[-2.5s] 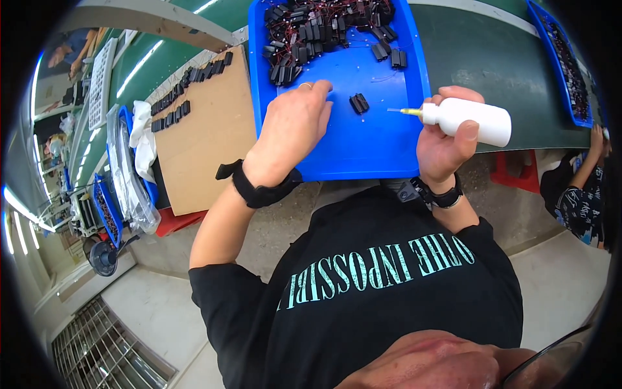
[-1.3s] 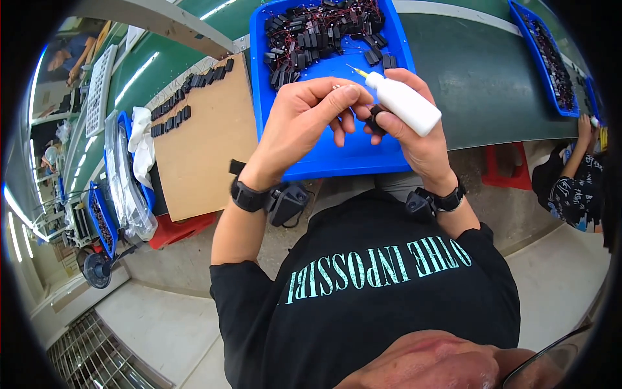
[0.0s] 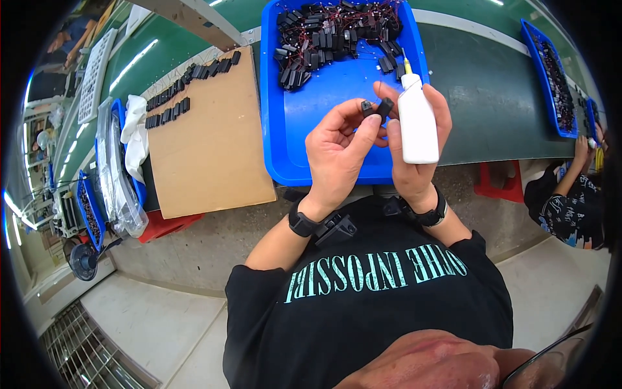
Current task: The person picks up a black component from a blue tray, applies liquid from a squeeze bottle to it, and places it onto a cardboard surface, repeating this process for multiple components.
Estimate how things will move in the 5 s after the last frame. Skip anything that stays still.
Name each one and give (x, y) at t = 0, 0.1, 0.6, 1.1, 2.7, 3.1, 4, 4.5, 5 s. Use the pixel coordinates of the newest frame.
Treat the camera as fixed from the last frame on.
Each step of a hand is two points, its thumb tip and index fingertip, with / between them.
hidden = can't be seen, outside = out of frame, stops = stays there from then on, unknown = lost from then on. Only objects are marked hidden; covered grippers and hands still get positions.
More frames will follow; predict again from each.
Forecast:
white squeeze bottle: (418, 122) (412, 119) (470, 127) (451, 141) (450, 132) (450, 133) (443, 137) stops
pair of black wired components: (377, 108) (375, 106) (354, 104) (359, 118) (362, 122) (363, 120) (367, 120) stops
left hand: (373, 120)/(371, 99) (372, 119)/(370, 99) (355, 114)/(354, 97) (362, 123)/(361, 106) (364, 127)/(362, 112) stops
right hand: (394, 125)/(424, 85) (391, 122)/(417, 81) (442, 120)/(456, 85) (451, 155)/(437, 106) (444, 134)/(426, 102) (440, 133)/(428, 104) (435, 148)/(422, 105) (427, 146)/(422, 108) (430, 146)/(421, 108)

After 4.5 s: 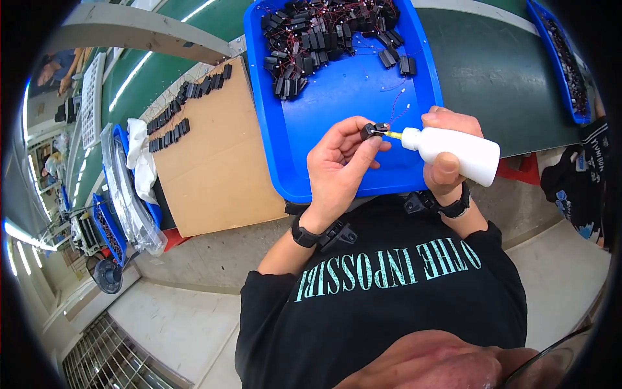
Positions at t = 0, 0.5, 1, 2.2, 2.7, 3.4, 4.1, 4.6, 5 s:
white squeeze bottle: (454, 153) (456, 153) (457, 151) (455, 129) (454, 128) (487, 127) (484, 137) (474, 131) (472, 130)
pair of black wired components: (373, 131) (373, 132) (369, 132) (189, 123) (192, 119) (190, 125) stops
pair of black wired components: (406, 66) (406, 66) (406, 66) (406, 66) (406, 66) (406, 66) (406, 66) (377, 103) (356, 120)
right hand: (436, 167)/(431, 117) (440, 167)/(429, 118) (456, 164)/(430, 115) (453, 135)/(428, 101) (450, 136)/(428, 103) (506, 132)/(465, 101) (499, 137)/(460, 113) (489, 129)/(449, 108) (485, 128)/(448, 109)

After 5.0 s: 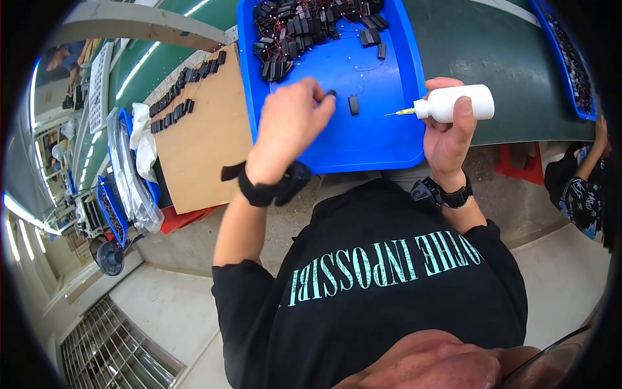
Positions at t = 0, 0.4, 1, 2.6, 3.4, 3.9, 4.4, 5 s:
white squeeze bottle: (457, 104) (455, 101) (457, 100) (468, 113) (430, 116) (430, 113) (430, 112) (446, 110)
pair of black wired components: (341, 99) (359, 100) (348, 101) (328, 94) (345, 104) hidden hidden (349, 108)
left hand: (327, 96)/(316, 94) (361, 110)/(342, 103) (349, 114)/(336, 98) (340, 108)/(329, 92) (349, 118)/(340, 99) unknown
right hand: (468, 101)/(431, 84) (462, 97)/(430, 82) (466, 94)/(430, 79) (486, 123)/(447, 70) (413, 122)/(398, 87) (413, 116)/(399, 85) (416, 115)/(399, 86) (443, 114)/(416, 82)

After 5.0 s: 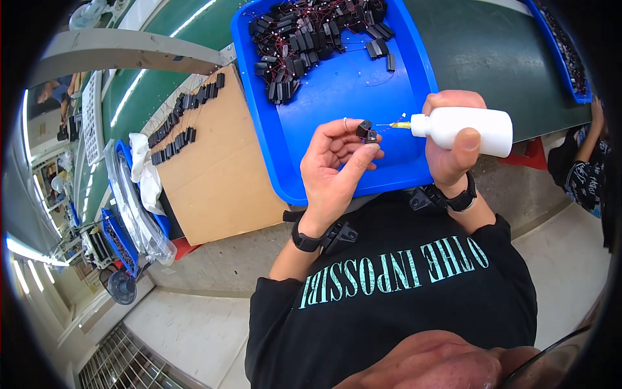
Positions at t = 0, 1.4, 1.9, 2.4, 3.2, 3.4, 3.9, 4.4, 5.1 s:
white squeeze bottle: (466, 129) (454, 128) (458, 126) (477, 112) (458, 111) (468, 116) (492, 127) (491, 119) (498, 119)
pair of black wired components: (367, 131) (371, 134) (372, 132) (219, 136) (198, 125) stops
left hand: (372, 148)/(358, 123) (373, 147)/(360, 124) (374, 144)/(361, 122) (230, 145)/(214, 135) (203, 129)/(192, 145) (235, 115)/(223, 126) (380, 68)/(385, 67) (367, 85)/(368, 82) (370, 98)/(384, 91)
right hand: (465, 135)/(433, 99) (449, 135)/(422, 100) (453, 130)/(424, 99) (492, 114)/(451, 82) (468, 112)/(431, 82) (476, 116)/(438, 85) (506, 130)/(471, 97) (507, 116)/(468, 91) (515, 118)/(474, 91)

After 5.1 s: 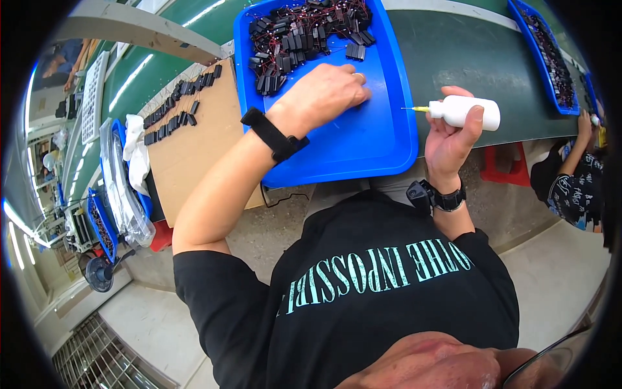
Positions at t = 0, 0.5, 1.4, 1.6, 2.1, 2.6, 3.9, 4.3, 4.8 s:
white squeeze bottle: (467, 113) (418, 107) (426, 121) (423, 120) (419, 116) (420, 114) (443, 103) (428, 100) (422, 99)
pair of black wired components: (193, 114) (193, 114) (193, 114) (193, 114) (193, 114) (193, 114) (193, 114) (193, 114) (204, 105)
black wired component: hidden (366, 111) (344, 116) (344, 117) (343, 118) (343, 117) (208, 126) hidden hidden
left hand: (350, 96)/(364, 91) (360, 122)/(355, 114) (348, 126)/(347, 105) (349, 127)/(348, 105) (347, 128)/(346, 106) (348, 129)/(346, 106) (220, 131)/(213, 135) (198, 121)/(191, 131) (210, 111)/(200, 117)
right hand: (483, 110)/(445, 90) (437, 87)/(385, 85) (423, 130)/(397, 96) (421, 128)/(397, 94) (416, 119)/(400, 87) (418, 116)/(400, 86) (454, 104)/(424, 83) (431, 99)/(405, 81) (423, 98)/(400, 82)

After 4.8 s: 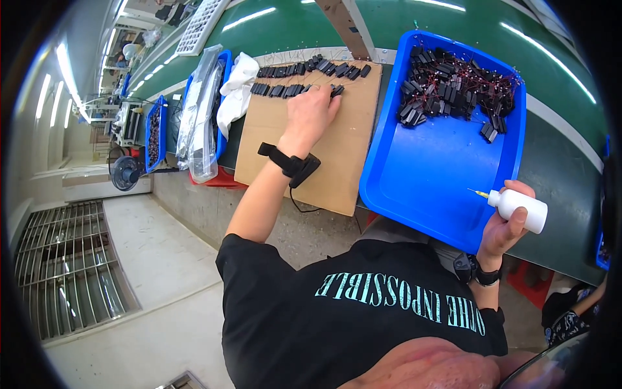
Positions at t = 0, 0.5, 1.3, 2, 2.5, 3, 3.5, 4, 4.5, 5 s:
white squeeze bottle: (520, 209) (520, 208) (519, 207) (536, 207) (533, 203) (522, 240) (511, 231) (508, 227) stops
pair of black wired components: (337, 90) (335, 89) (323, 91) (335, 90) stops
small bunch of black wired components: (489, 132) (489, 132) (489, 132) (491, 134) (468, 159) (455, 184) stops
left hand: (339, 99)/(326, 98) (340, 97)/(322, 93) (317, 88)/(300, 88) (490, 136)/(481, 125) (467, 168)/(457, 147) (457, 194)/(447, 169) (454, 195)/(447, 170) stops
right hand: (523, 211)/(512, 183) (522, 208)/(511, 183) (520, 207)/(509, 183) (550, 213)/(527, 183) (547, 206)/(521, 180) (522, 249)/(518, 202) (507, 235)/(504, 197) (501, 227)/(494, 197) stops

